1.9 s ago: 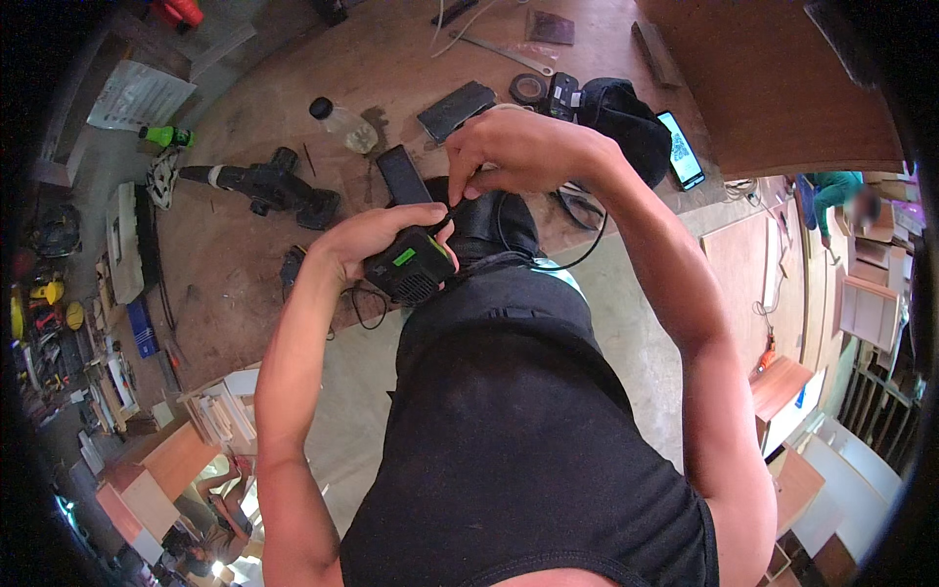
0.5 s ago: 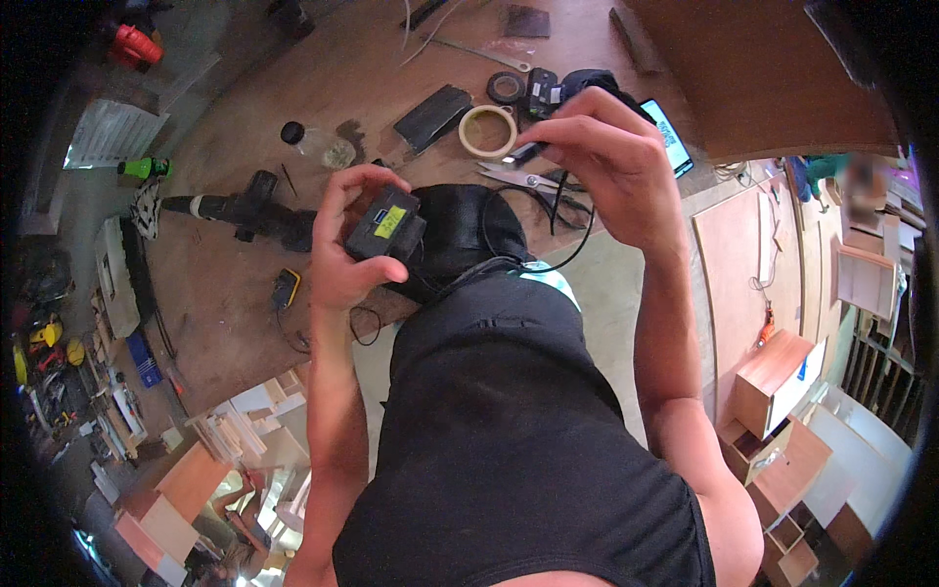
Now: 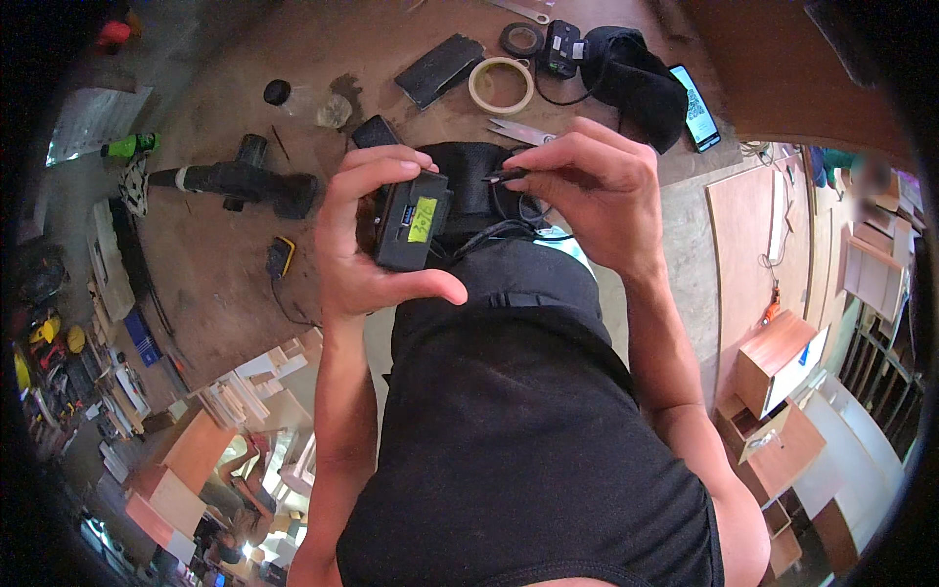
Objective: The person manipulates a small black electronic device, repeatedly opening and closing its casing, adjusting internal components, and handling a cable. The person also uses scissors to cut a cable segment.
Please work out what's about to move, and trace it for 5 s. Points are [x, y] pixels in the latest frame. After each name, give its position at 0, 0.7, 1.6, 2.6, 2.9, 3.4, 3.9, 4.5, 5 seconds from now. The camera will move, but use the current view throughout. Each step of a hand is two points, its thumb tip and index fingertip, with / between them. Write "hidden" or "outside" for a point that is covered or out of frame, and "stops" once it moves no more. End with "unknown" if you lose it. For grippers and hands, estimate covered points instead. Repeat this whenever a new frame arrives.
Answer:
small black device with yellow label: [412, 223] [414, 251] hidden [409, 194] [403, 229] [368, 237] [370, 258] [394, 234] [377, 228]
black USB cable: [525, 220] [519, 209] [513, 166] [553, 170] [542, 162] [504, 142] [513, 150] [530, 170] [627, 229]
left hand: [467, 306]/[408, 165] [475, 317]/[412, 177] [347, 276]/[380, 200] [396, 223]/[389, 147] [422, 303]/[402, 167] [320, 297]/[406, 185] [335, 283]/[371, 247] [399, 301]/[388, 174] [394, 282]/[353, 177]
right hand: [518, 182]/[515, 159] [514, 163]/[509, 149] [523, 195]/[519, 185] [419, 256]/[427, 149] [424, 284]/[421, 177] [457, 161]/[471, 128] [508, 199]/[502, 190] [459, 248]/[456, 226] outside

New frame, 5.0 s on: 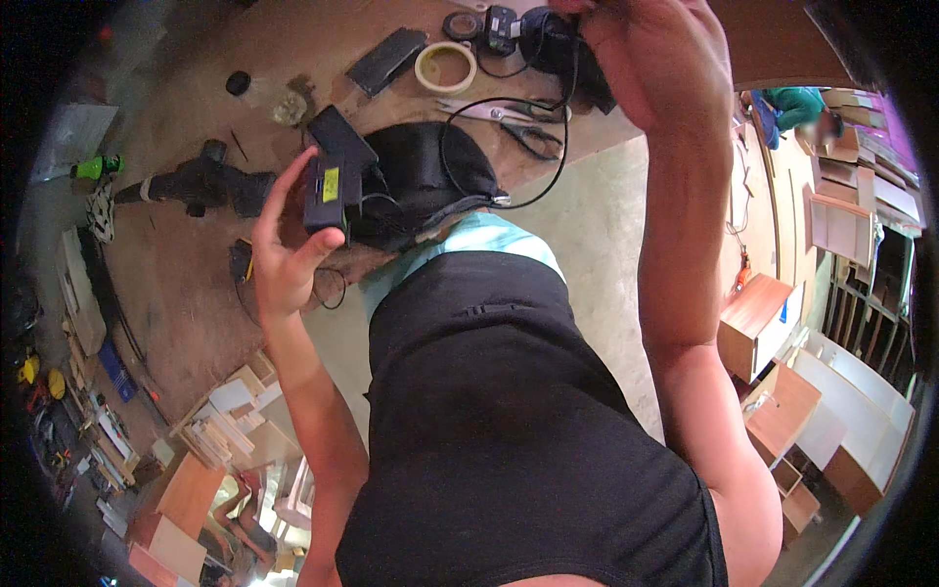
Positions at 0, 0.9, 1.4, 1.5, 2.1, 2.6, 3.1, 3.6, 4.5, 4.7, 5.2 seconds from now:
small black device with yellow label: [332, 191] [338, 189] [326, 200] [319, 205] [309, 229] [312, 194] [331, 175] stops
black USB cable: [566, 125] [473, 49] outside outside [381, 44] [369, 28] [479, 197] [469, 223] [504, 191] [498, 197] [508, 196]
left hand: [351, 238]/[308, 150] [382, 216]/[323, 140] [367, 241]/[299, 166] [347, 244]/[287, 175] [340, 254]/[288, 181] [337, 234]/[296, 156] [336, 168]/[328, 123] [306, 165]/[318, 142] [312, 165]/[324, 143] [309, 163]/[327, 141] [319, 167]/[327, 144]
right hand: outside [471, 46]/[448, 25] unknown

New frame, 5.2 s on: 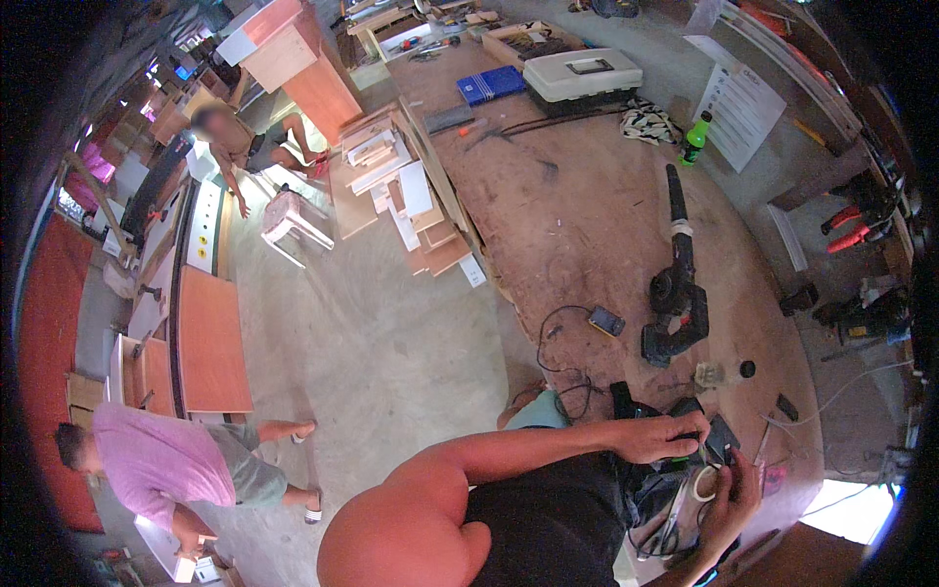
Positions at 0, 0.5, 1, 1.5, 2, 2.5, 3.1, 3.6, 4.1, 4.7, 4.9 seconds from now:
small black device with yellow label: [685, 445] [686, 449] [680, 457] [689, 454] [687, 466] [681, 472] [688, 461] [686, 463] stops
black USB cable: [653, 552] [651, 549] [645, 547] [740, 477] [703, 499] [695, 508] [735, 478] stops
left hand: [694, 450]/[700, 444] [696, 455]/[701, 453] [687, 464]/[697, 446] [676, 460]/[697, 429] [679, 470]/[699, 443] [679, 469]/[691, 453] [667, 496]/[705, 451] [665, 495]/[705, 456] [667, 496]/[708, 461] stops
right hand: [728, 470]/[733, 456] [731, 471]/[734, 461] [718, 484]/[722, 473] [718, 494]/[726, 479] [713, 493]/[719, 478] [710, 493]/[718, 479] [713, 496]/[721, 487] [703, 499]/[716, 491] [701, 502]/[712, 493] [699, 500]/[706, 496] [698, 501]/[704, 497]

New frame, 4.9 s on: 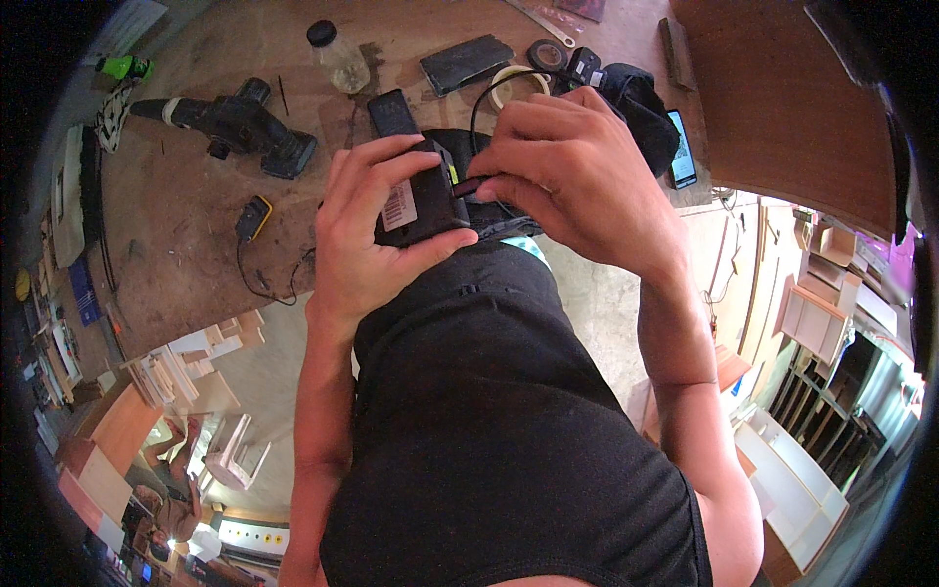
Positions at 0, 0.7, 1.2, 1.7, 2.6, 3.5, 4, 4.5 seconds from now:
small black device with yellow label: [420, 195] [436, 211] [443, 210] [455, 216] [418, 225] [374, 195] [382, 187] [393, 197]
black USB cable: [487, 90] [493, 85] [493, 87] [493, 86] [466, 110] [425, 148] [484, 101] [484, 102]
left hand: [465, 234]/[431, 157] [475, 246]/[462, 177] [478, 251]/[474, 193] [459, 236]/[459, 184] [348, 188]/[422, 168] [305, 179]/[360, 139] [313, 177]/[379, 129] [328, 178]/[396, 146]
right hand: [486, 190]/[489, 171] [495, 202]/[493, 187] [511, 196]/[500, 166] [537, 172]/[531, 155] [476, 87]/[464, 76] [445, 164]/[432, 146] [432, 186]/[421, 173] [445, 160]/[434, 138]

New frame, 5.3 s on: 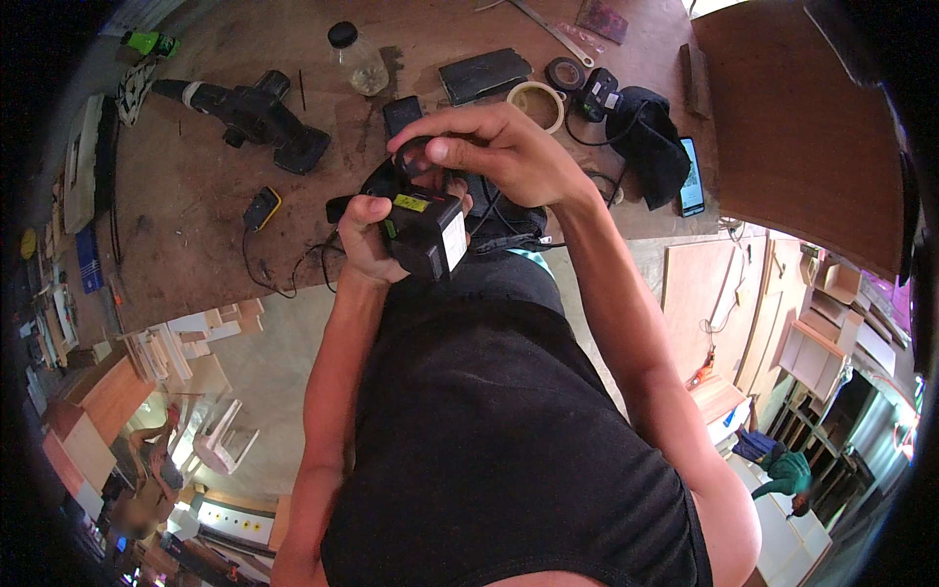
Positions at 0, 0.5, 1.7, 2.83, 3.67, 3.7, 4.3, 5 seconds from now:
small black device with yellow label: [424, 232] [420, 227] [426, 231] [393, 130] [421, 127] [421, 123] [417, 117] [417, 110]
black USB cable: [411, 142] [403, 140] [491, 199] [476, 158] [478, 156] stops
left hand: [368, 203]/[439, 168] [370, 191]/[422, 164] [403, 179]/[436, 174] [358, 102]/[400, 96] [389, 93]/[412, 96] [391, 91]/[413, 94] [393, 81]/[423, 85] [400, 77]/[431, 84]
right hand: [423, 152]/[393, 147] [415, 151]/[387, 148] [409, 165]/[400, 162] [445, 200]/[447, 196] [428, 211]/[443, 216] [429, 210]/[442, 216] [424, 197]/[435, 202] [422, 196]/[433, 200]

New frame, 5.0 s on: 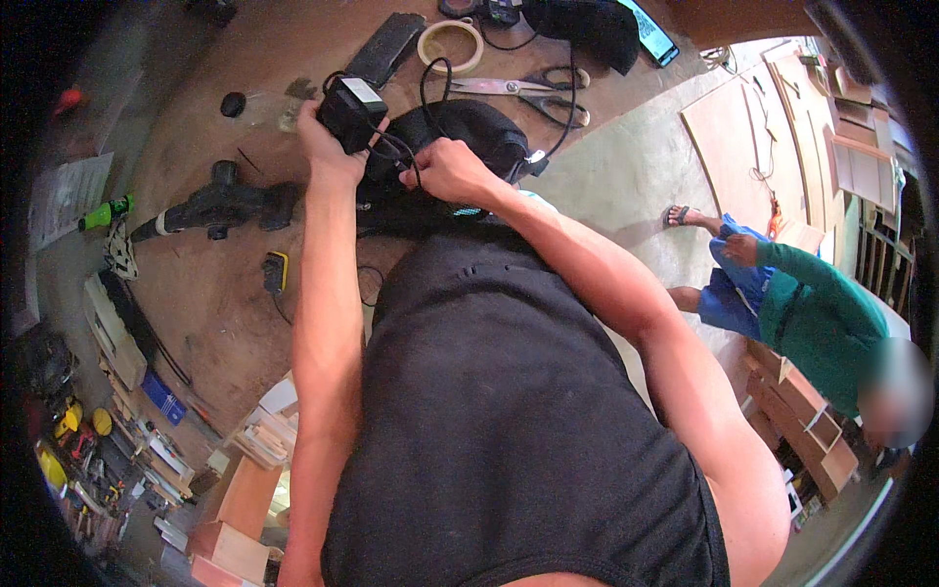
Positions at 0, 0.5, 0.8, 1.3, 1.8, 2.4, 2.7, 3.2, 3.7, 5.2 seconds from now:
small black device with yellow label: [351, 113] [332, 106] [337, 100] [335, 101] [346, 104] [359, 112] [359, 112] [421, 135] [462, 138] [496, 145]
black USB cable: [425, 112] [392, 153] [392, 144] [394, 140] [400, 146] [414, 147] [408, 152] [385, 68] [413, 91] [383, 104]
left hand: [316, 98]/[348, 85] [304, 94]/[335, 83] [312, 86]/[346, 80] [309, 87]/[345, 77] [318, 90]/[352, 82] [322, 94]/[355, 92] [322, 95]/[353, 90] [361, 109]/[394, 102] [417, 167]/[404, 106] [357, 116]/[355, 98]
right hand: [401, 181]/[416, 178] [397, 183]/[409, 179] [398, 172]/[409, 165] [391, 173]/[403, 168] [393, 172]/[406, 170] [396, 177]/[408, 170] [403, 175]/[422, 175] [417, 205]/[441, 76] [471, 202]/[446, 80] [538, 118]/[443, 92]

